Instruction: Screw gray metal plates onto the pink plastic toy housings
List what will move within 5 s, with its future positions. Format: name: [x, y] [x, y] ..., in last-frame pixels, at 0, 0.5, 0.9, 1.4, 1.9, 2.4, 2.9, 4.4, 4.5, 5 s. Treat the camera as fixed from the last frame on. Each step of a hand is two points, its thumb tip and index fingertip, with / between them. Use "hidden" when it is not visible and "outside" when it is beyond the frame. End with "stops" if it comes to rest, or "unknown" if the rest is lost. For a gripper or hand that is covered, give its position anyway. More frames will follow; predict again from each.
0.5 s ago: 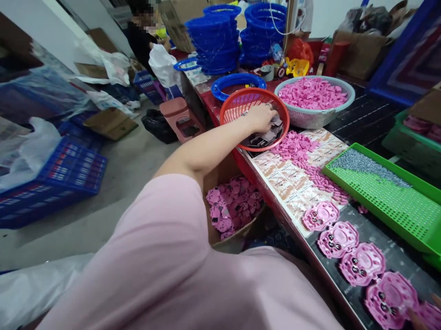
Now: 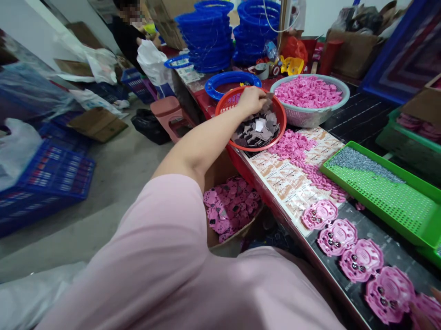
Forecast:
bunch of gray metal plates: [264, 99] [295, 117] [406, 233] [431, 278] outside [410, 307] [411, 299] [365, 249] [354, 238] [349, 227]
left hand: [264, 102]/[266, 103] [295, 117]/[298, 115] [402, 228]/[410, 230] [437, 281]/outside outside [428, 316]/[431, 314] [440, 324]/[423, 304] [377, 268]/[381, 256] [366, 255]/[371, 242] [363, 243]/[367, 242]

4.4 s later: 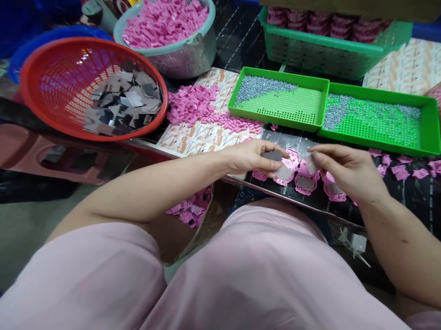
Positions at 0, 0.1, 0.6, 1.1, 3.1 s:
bunch of gray metal plates: [277, 163] [267, 159] [258, 154] [229, 146] hidden
left hand: [286, 171]/[289, 160] [277, 166]/[280, 155] [271, 159]/[273, 157] [234, 134]/[239, 137] [365, 203]/[353, 183]
right hand: [308, 156]/[306, 153] [294, 163]/[293, 157] [278, 157]/[274, 160] [276, 171]/[278, 159] unknown

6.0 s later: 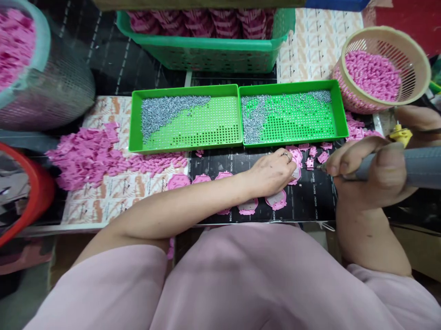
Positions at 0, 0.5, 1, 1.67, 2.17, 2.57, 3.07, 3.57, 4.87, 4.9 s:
gray electric screwdriver: [396, 166] [392, 162] [397, 157] [420, 122] [399, 111] [394, 117] [385, 98] [391, 147] [388, 115] [387, 108]
pink toy housing: [294, 165] [293, 165] [293, 165] [288, 157] [288, 157] [288, 157] [291, 163] stops
green tray of screws: [291, 114] [291, 114] [291, 114] [282, 110] [263, 108] [259, 110] stops
left hand: [292, 175]/[287, 171] [290, 174]/[286, 172] [297, 178]/[290, 167] [254, 137]/[246, 136] [237, 134]/[226, 135] [254, 148]/[246, 146] [289, 177]/[283, 175] [290, 178]/[283, 174] [287, 173]/[282, 173] [287, 172]/[282, 173]
right hand: [385, 150]/[352, 177] [360, 148]/[354, 145] [426, 133]/[421, 122] outside [341, 108]/[333, 125] [405, 90]/[358, 123] [341, 90]/[337, 105] [432, 124]/[365, 159] [376, 74]/[343, 123] [376, 74]/[343, 123]

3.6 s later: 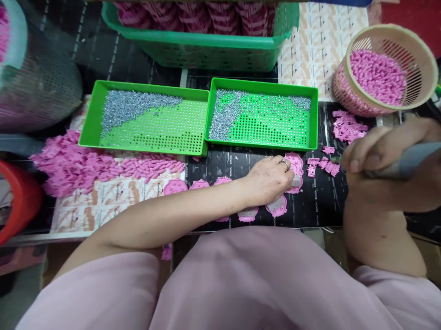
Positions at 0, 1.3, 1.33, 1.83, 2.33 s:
gray electric screwdriver: [407, 162] [402, 125] [401, 118] [386, 148] [370, 180]
left hand: [291, 183]/[284, 179] [288, 177]/[283, 177] [288, 177]/[283, 177] [292, 188]/[288, 172] [289, 187]/[290, 166]
right hand: outside/[378, 175] [400, 85]/[352, 132] [400, 85]/[352, 132] unknown

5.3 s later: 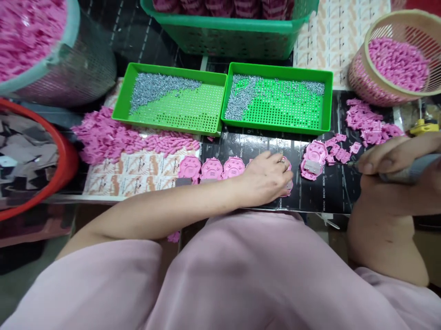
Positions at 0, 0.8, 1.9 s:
gray electric screwdriver: [410, 170] [402, 116] [383, 91]
pink toy housing: [285, 178] [286, 151] [287, 150]
left hand: [290, 189]/[284, 176] [281, 159]/[281, 158] [280, 160]/[279, 161]
right hand: outside/[391, 174] outside/[372, 128] [410, 59]/[364, 111]

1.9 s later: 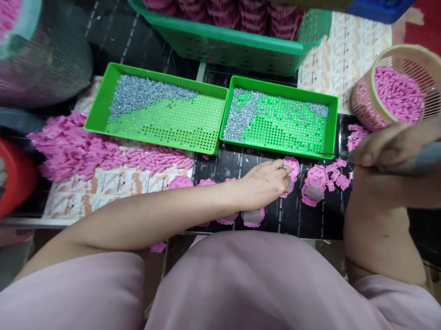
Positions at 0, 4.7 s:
gray electric screwdriver: [410, 162] outside
right hand: outside/[381, 167] outside/[410, 180]

